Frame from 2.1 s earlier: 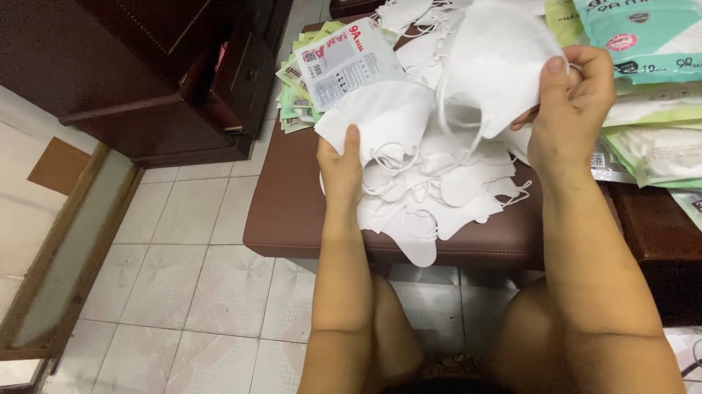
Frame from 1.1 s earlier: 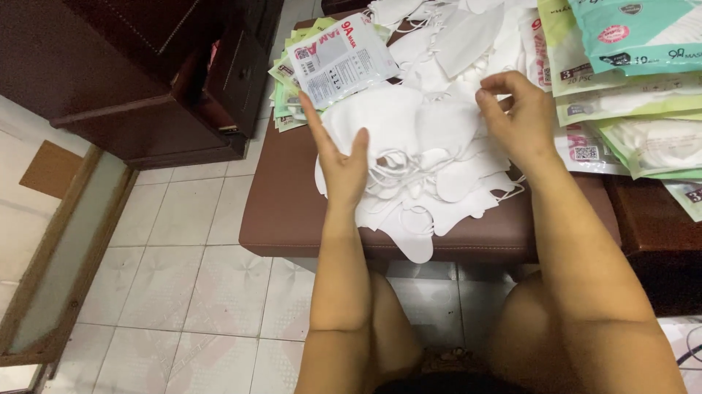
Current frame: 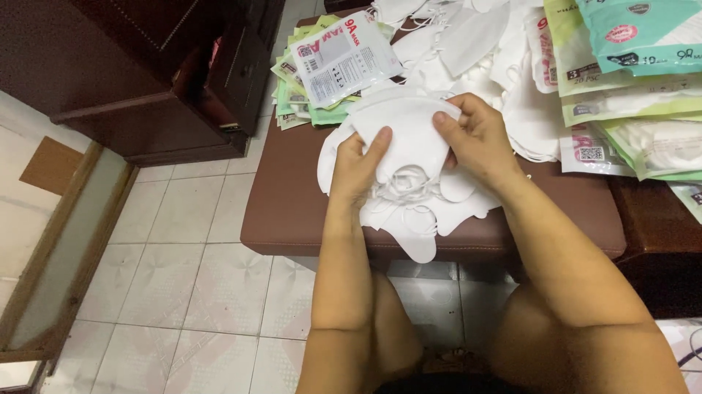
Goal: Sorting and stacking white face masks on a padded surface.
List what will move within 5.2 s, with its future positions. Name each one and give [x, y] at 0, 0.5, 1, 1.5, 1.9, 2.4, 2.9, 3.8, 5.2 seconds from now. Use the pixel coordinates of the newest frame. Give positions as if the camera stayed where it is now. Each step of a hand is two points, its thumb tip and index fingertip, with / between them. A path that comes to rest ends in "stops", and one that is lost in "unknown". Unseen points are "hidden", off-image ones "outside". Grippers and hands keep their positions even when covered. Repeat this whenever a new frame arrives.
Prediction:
stack of white face masks: [395, 134] [362, 124] [362, 126] [392, 142] [394, 144] [395, 144] [392, 137] [401, 152] [380, 134]
white face mask: [410, 134] [365, 117] [365, 119] hidden hidden hidden hidden hidden hidden
white face mask: hidden [439, 134] [470, 80] [417, 131] [417, 131] [412, 133] [405, 126] [450, 78] [383, 123]
left hand: [379, 129]/[383, 126] [337, 124]/[338, 128] [340, 125]/[344, 128] [366, 122]/[381, 130] [365, 122]/[391, 130] [379, 127]/[392, 129] [377, 132]/[384, 124] [385, 132]/[392, 127] [365, 129]/[355, 122]
right hand: [438, 113]/[439, 110] [452, 133]/[460, 108] [518, 68]/[525, 60] [457, 98]/[460, 94] [452, 103]/[452, 99] [446, 109]/[449, 100] [446, 114]/[457, 89] [478, 99]/[495, 84] [470, 143]/[466, 117]

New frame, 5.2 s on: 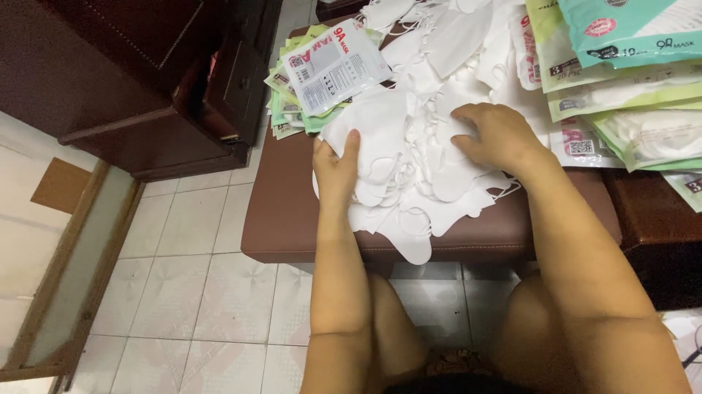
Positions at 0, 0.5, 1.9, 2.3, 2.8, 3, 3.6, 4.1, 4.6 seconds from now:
stack of white face masks: [371, 137] [371, 134] [368, 146] [365, 140] [295, 134] [299, 132] [310, 132] [387, 147] [341, 137]
white face mask: [455, 126] [453, 120] [375, 121] [365, 126] [294, 124] [296, 125] [311, 124] hidden hidden
white face mask: hidden hidden hidden hidden [373, 131] [373, 131] [403, 122] [412, 146] [340, 129]
left hand: [356, 133]/[346, 127] [351, 127]/[343, 120] [346, 130]/[350, 123] [354, 130]/[293, 103] [278, 145]/[270, 129] [278, 143]/[270, 131] [292, 137]/[288, 123] [377, 139]/[390, 139] [333, 138]/[341, 133]
right hand: [461, 140]/[456, 115] [483, 106]/[468, 94] [394, 172]/[394, 162] [409, 147]/[412, 149] [443, 128]/[437, 120] [401, 131]/[406, 107] [448, 102]/[440, 88] [460, 121]/[456, 106] [461, 154]/[456, 139]

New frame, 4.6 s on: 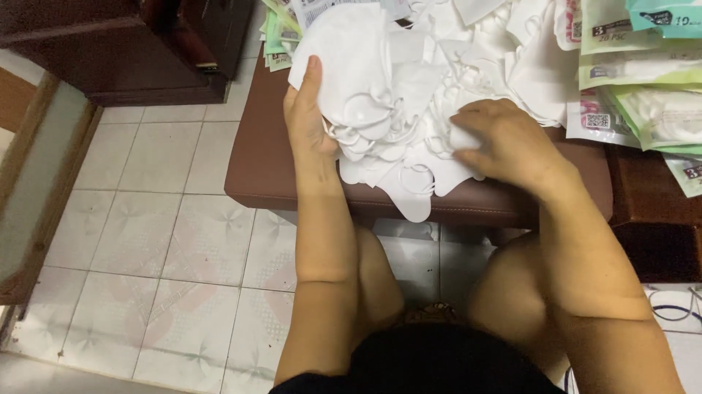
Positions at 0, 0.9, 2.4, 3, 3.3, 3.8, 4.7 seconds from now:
stack of white face masks: [349, 71] [397, 92] [317, 72] [322, 77] [291, 72] [301, 80] [279, 65]
white face mask: [463, 126] [410, 80] [319, 66] hidden hidden hidden hidden
white face mask: hidden hidden [411, 48] [348, 69] [295, 60] [301, 68] hidden
white face mask: hidden hidden hidden hidden [381, 69] [379, 22] [285, 52]
left hand: [341, 71]/[348, 67] [374, 72]/[383, 71] [297, 78]/[281, 53] [298, 72]/[298, 66] [254, 74]/[262, 74] [267, 70]/[279, 68] [246, 73]/[252, 70]
right hand: [484, 105]/[479, 88] [439, 139]/[423, 132] [447, 53]/[456, 25] [402, 41]/[407, 6] [392, 89]/[399, 40] outside [399, 83]/[402, 63]

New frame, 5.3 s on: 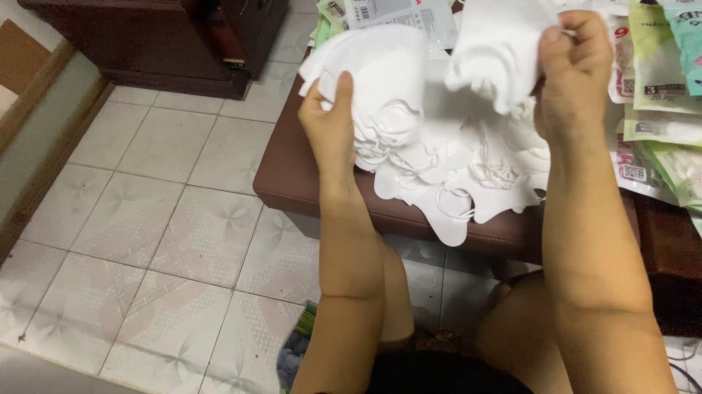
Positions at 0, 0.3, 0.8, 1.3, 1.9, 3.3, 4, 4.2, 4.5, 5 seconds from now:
stack of white face masks: [373, 88] [401, 101] [400, 98] [360, 86] [381, 83] [419, 107] [428, 118] [404, 97] [407, 102] [426, 117]
white face mask: [501, 49] [426, 93] [416, 92] [374, 76] [392, 72] hidden hidden hidden hidden hidden
white face mask: hidden hidden hidden [443, 104] [492, 106] [427, 96] hidden hidden hidden hidden
white face mask: hidden hidden hidden hidden hidden [495, 115] [450, 114] [414, 91] [415, 95] [426, 105]
white face mask: hidden hidden hidden hidden hidden hidden [521, 132] [521, 132] [518, 119] [543, 101]
left hand: [346, 78]/[346, 79] [390, 84]/[386, 81] [384, 77]/[368, 78] [331, 81]/[325, 75] [353, 77]/[347, 71] [405, 83]/[387, 85] [433, 92]/[407, 90] [393, 79]/[370, 77] [395, 80]/[372, 79] [422, 95]/[411, 89]
right hand: [542, 36]/[551, 22] [467, 74]/[468, 67] [487, 194]/[490, 220] [450, 117]/[462, 86] [532, 102]/[538, 84] [524, 120]/[532, 113] [509, 108]/[518, 94] [519, 125]/[542, 99] [526, 116]/[538, 102] [558, 92]/[563, 71]

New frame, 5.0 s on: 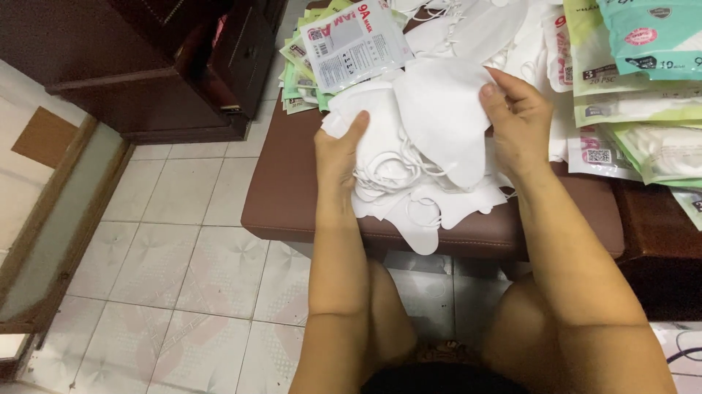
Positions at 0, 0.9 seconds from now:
stack of white face masks: [373, 137] [395, 136]
white face mask: [444, 115] [424, 143]
left hand: [362, 118]/[356, 113] [391, 117]/[380, 108]
right hand: [486, 92]/[488, 72] [456, 109]/[456, 101]

